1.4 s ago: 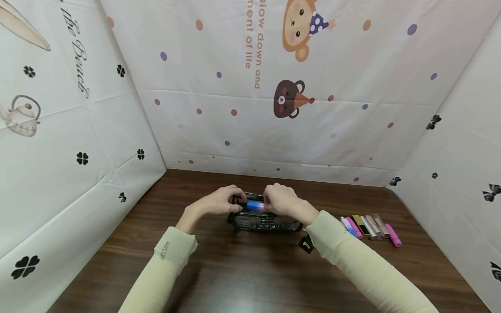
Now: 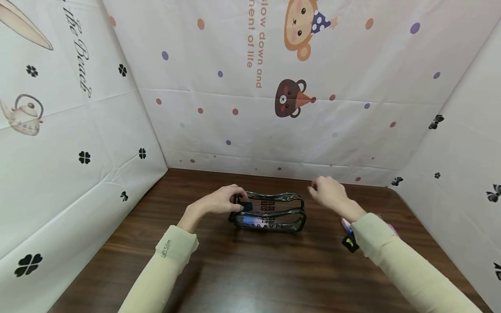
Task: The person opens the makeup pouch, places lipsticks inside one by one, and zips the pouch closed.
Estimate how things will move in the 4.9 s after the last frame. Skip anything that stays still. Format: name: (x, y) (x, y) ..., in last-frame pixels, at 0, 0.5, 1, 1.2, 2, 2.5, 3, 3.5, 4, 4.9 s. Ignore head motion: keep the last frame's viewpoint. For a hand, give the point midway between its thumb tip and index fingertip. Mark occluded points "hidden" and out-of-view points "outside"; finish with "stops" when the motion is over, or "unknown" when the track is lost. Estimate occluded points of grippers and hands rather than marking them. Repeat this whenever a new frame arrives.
pale pink and blue gradient lipstick: (347, 226) (347, 226) (347, 229) (342, 228) (329, 214) (319, 199) (312, 191) (299, 189) (287, 197) (283, 203)
right hand: (315, 194) (347, 221) (351, 230) (349, 232) (337, 220) (327, 206) (321, 198) (308, 196) (295, 201) (290, 206)

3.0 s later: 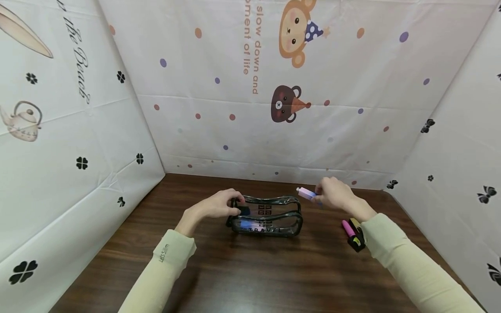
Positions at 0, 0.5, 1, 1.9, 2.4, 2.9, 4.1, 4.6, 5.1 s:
pale pink and blue gradient lipstick: (308, 194) (295, 193) (283, 200) (280, 206) (286, 226) stops
hot pink lipstick: (348, 230) (348, 230) (348, 230) (348, 230) (348, 230) (348, 230) (334, 220) (327, 206) (312, 195)
right hand: (317, 202) (304, 199) (292, 204) (287, 210) (290, 207) (334, 215) (344, 226) (336, 215) (320, 205)

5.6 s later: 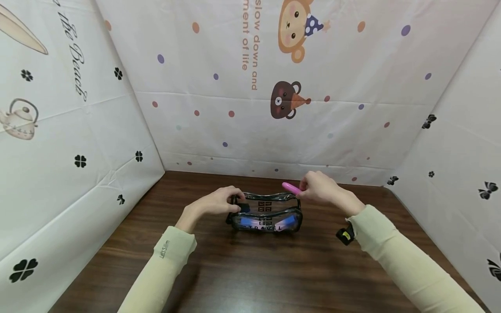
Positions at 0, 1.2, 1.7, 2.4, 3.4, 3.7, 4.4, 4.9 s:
hot pink lipstick: (293, 189) (270, 206) (276, 222) stops
black and gold lipstick: (357, 227) (357, 227) (357, 227) (357, 227) (353, 223) (350, 223) (334, 208) (326, 200)
right hand: (303, 197) (279, 210) (301, 194) (359, 225) (359, 230) (358, 230) (343, 212) (335, 206)

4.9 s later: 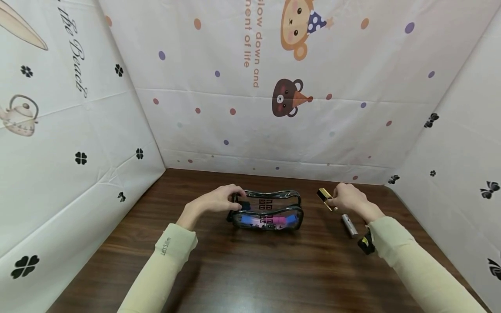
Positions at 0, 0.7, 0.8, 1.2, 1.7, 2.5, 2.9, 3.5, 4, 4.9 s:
black and gold lipstick: (327, 199) (305, 186) (302, 185) (286, 187) (263, 195) (253, 217) stops
silver lipstick: (349, 225) (349, 225) (349, 225) (349, 225) (349, 225) (349, 225) (349, 225) (308, 226) (311, 221) (315, 200)
right hand: (336, 205) (314, 194) (311, 193) (293, 193) (271, 202) (261, 207) (301, 195) (309, 226) (316, 224) (319, 205)

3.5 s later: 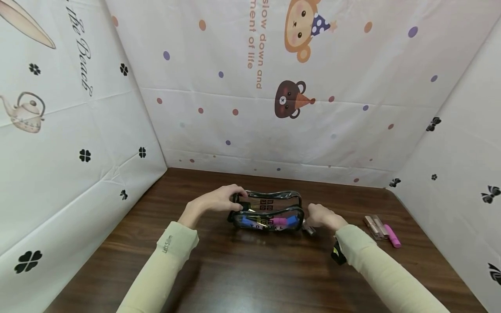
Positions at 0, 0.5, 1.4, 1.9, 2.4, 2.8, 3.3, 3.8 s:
silver lipstick: (308, 227) (312, 222) (316, 201) (309, 189) (293, 189) (282, 197) (279, 201) (283, 215)
right hand: (309, 227) (316, 226) (320, 206) (314, 198) (300, 196) (289, 203) (286, 205) (312, 194)

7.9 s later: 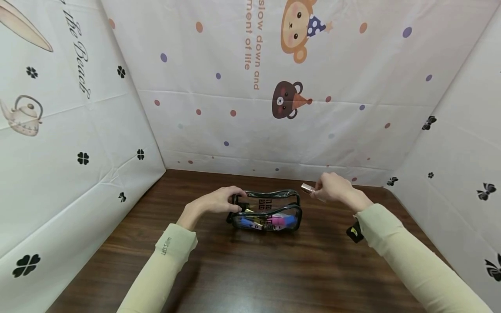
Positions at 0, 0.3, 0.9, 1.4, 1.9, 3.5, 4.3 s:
clear lip gloss with rose-gold cap: (312, 191) (304, 186) (281, 190) (269, 196) (265, 206) hidden hidden
clear lip gloss with bronze cap: hidden hidden hidden (377, 224) (377, 224) (376, 225) (360, 217)
right hand: (318, 198) (309, 194) (286, 196) (275, 203) (274, 207) (383, 227) (369, 222)

